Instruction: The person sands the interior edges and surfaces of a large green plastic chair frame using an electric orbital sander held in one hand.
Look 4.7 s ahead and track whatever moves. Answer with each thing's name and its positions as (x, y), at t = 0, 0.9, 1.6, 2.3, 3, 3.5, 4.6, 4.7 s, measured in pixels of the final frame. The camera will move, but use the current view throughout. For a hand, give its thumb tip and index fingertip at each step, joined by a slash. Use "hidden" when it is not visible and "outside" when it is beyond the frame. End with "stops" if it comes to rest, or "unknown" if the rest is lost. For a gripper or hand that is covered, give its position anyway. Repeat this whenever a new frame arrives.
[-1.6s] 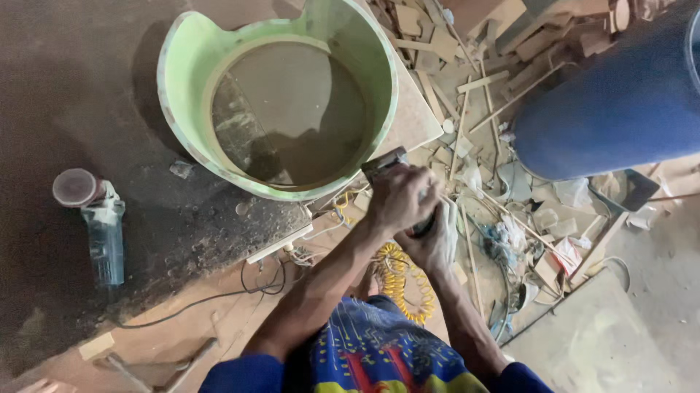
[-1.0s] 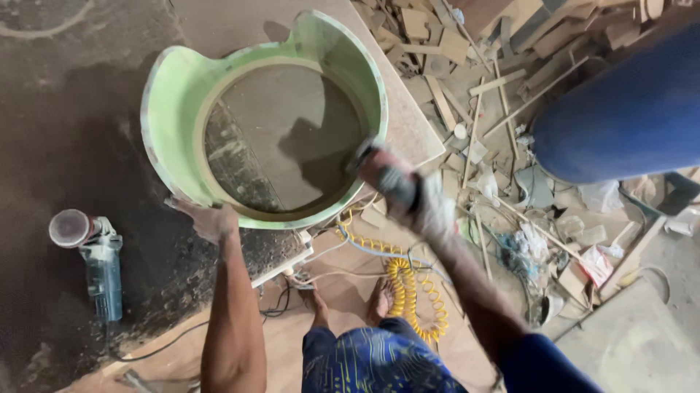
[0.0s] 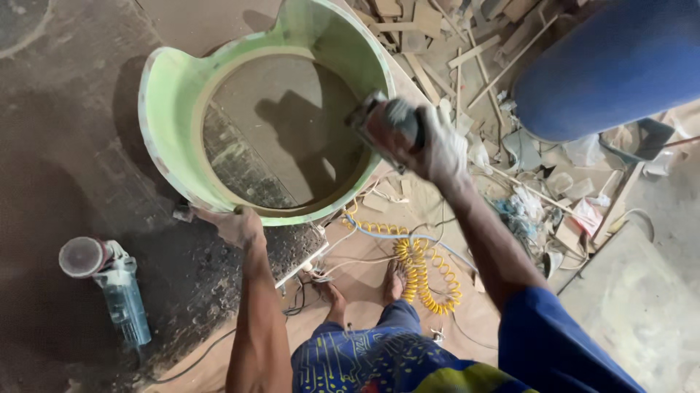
red electric orbital sander: (388, 128) (392, 130) (381, 192) (384, 150) (429, 102) (387, 217) (355, 248) (363, 247)
green round chair frame: (268, 116) (265, 144) (263, 141) (252, 145) (286, 119) stops
left hand: (235, 206)/(195, 207) (226, 243)/(177, 248) (227, 244)/(176, 245) (207, 240)/(160, 234) (192, 166)/(155, 137) (190, 167)/(152, 141) (176, 149)/(148, 125) (174, 149)/(148, 124)
right hand: (394, 153)/(416, 116) (396, 128)/(421, 113) (397, 216)/(409, 183) (401, 156)/(398, 126) (444, 96)/(457, 92) (394, 249)/(408, 217) (343, 275)/(375, 268) (355, 272)/(378, 270)

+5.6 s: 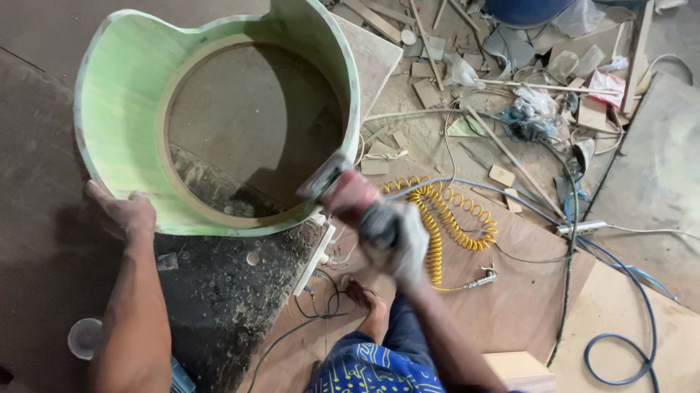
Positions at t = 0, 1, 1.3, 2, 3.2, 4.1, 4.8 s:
red electric orbital sander: (352, 199) (345, 154) (356, 159) outside (344, 77) (357, 8) (353, 15)
green round chair frame: (221, 118) (219, 114) (222, 116) (221, 135) (217, 111) stops
right hand: (362, 230)/(384, 208) (361, 197)/(376, 158) (378, 190)/(395, 165) outside (355, 85)/(375, 48) (364, 14)/outside (337, 23)/outside

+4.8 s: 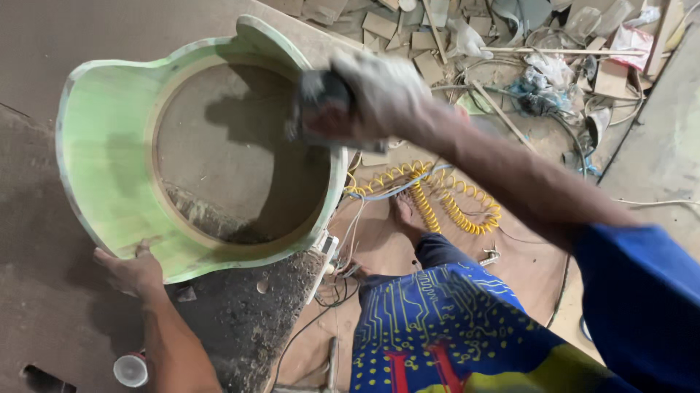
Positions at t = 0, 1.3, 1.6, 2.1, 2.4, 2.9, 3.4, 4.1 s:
red electric orbital sander: (328, 111) outside outside (352, 136) (359, 186) (305, 17) outside (360, 128)
green round chair frame: (203, 153) (216, 163) (215, 163) (205, 167) (203, 166) (209, 166) (212, 169) (201, 159)
right hand: (312, 126)/(340, 81) outside outside (378, 151)/(397, 125) (375, 200)/(401, 186) outside outside (375, 120)/(394, 101)

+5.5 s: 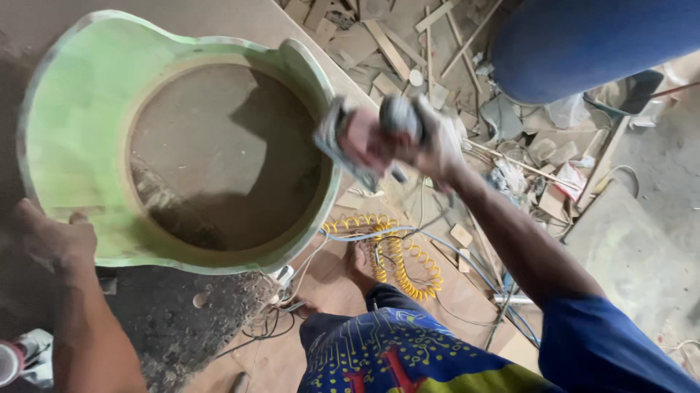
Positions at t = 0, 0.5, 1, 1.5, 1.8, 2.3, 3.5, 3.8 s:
red electric orbital sander: (367, 139) (378, 129) (350, 221) (298, 281) (320, 221) (322, 64) (324, 47) (308, 11)
green round chair frame: (183, 147) (187, 153) (191, 159) (193, 152) (188, 154) hidden (189, 153) (189, 162)
left hand: (79, 214)/(42, 207) (81, 215)/(36, 206) (79, 214)/(28, 206) (76, 210)/(37, 200) (82, 207)/(42, 200) unknown
right hand: (387, 150)/(407, 124) (404, 142)/(409, 104) (377, 238)/(386, 202) (319, 305)/(312, 268) (338, 244)/(357, 217) (342, 80)/(349, 58) (315, 38)/(340, 5) outside

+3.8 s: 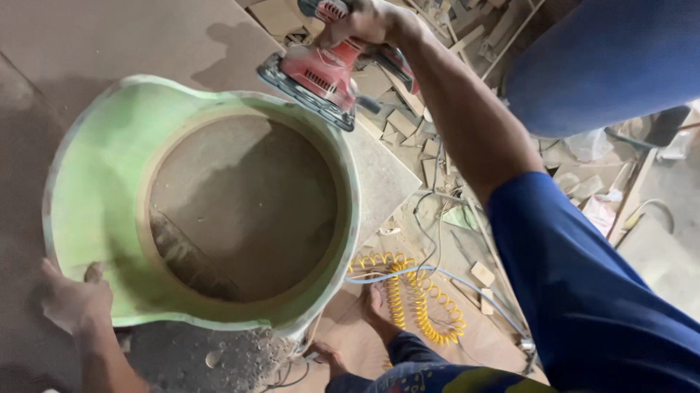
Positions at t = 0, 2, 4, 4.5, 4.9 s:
red electric orbital sander: (320, 69) (370, 239) (335, 61) (345, 141) (274, 338)
green round chair frame: (202, 207) (195, 207) (203, 202) (195, 183) (220, 190)
left hand: (96, 264)/(46, 263) (86, 258)/(38, 260) (90, 252)/(34, 256) (82, 246)/(41, 235) (98, 238)/(52, 228)
right hand: (325, 44)/(327, 34) (393, 273)/(405, 238) (342, 38)/(335, 13) (351, 140)/(379, 119) (278, 364)/(304, 324)

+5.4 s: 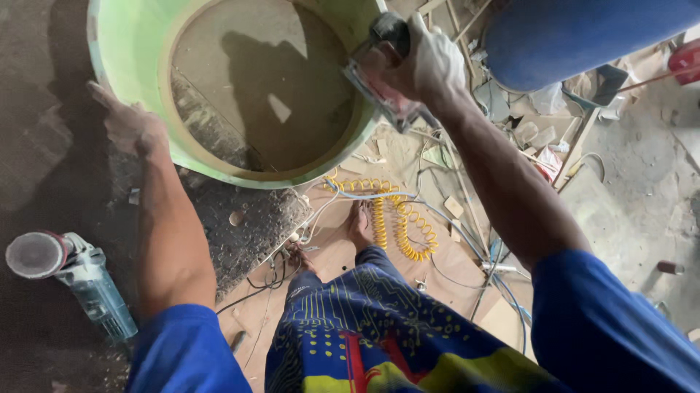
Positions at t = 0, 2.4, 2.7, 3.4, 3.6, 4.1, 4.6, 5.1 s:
red electric orbital sander: (385, 71) hidden hidden (371, 151) (403, 127) (396, 175) (375, 188) (395, 175)
green round chair frame: (241, 71) (221, 80) (228, 59) (250, 60) (257, 72) (283, 72) (289, 70) (283, 76)
left hand: (134, 106)/(86, 86) (116, 107)/(72, 97) (114, 102)/(70, 86) (143, 125)/(96, 91) (174, 146)/(131, 123) (231, 163)/(213, 141) (233, 169)/(220, 144) (232, 169)/(221, 147)

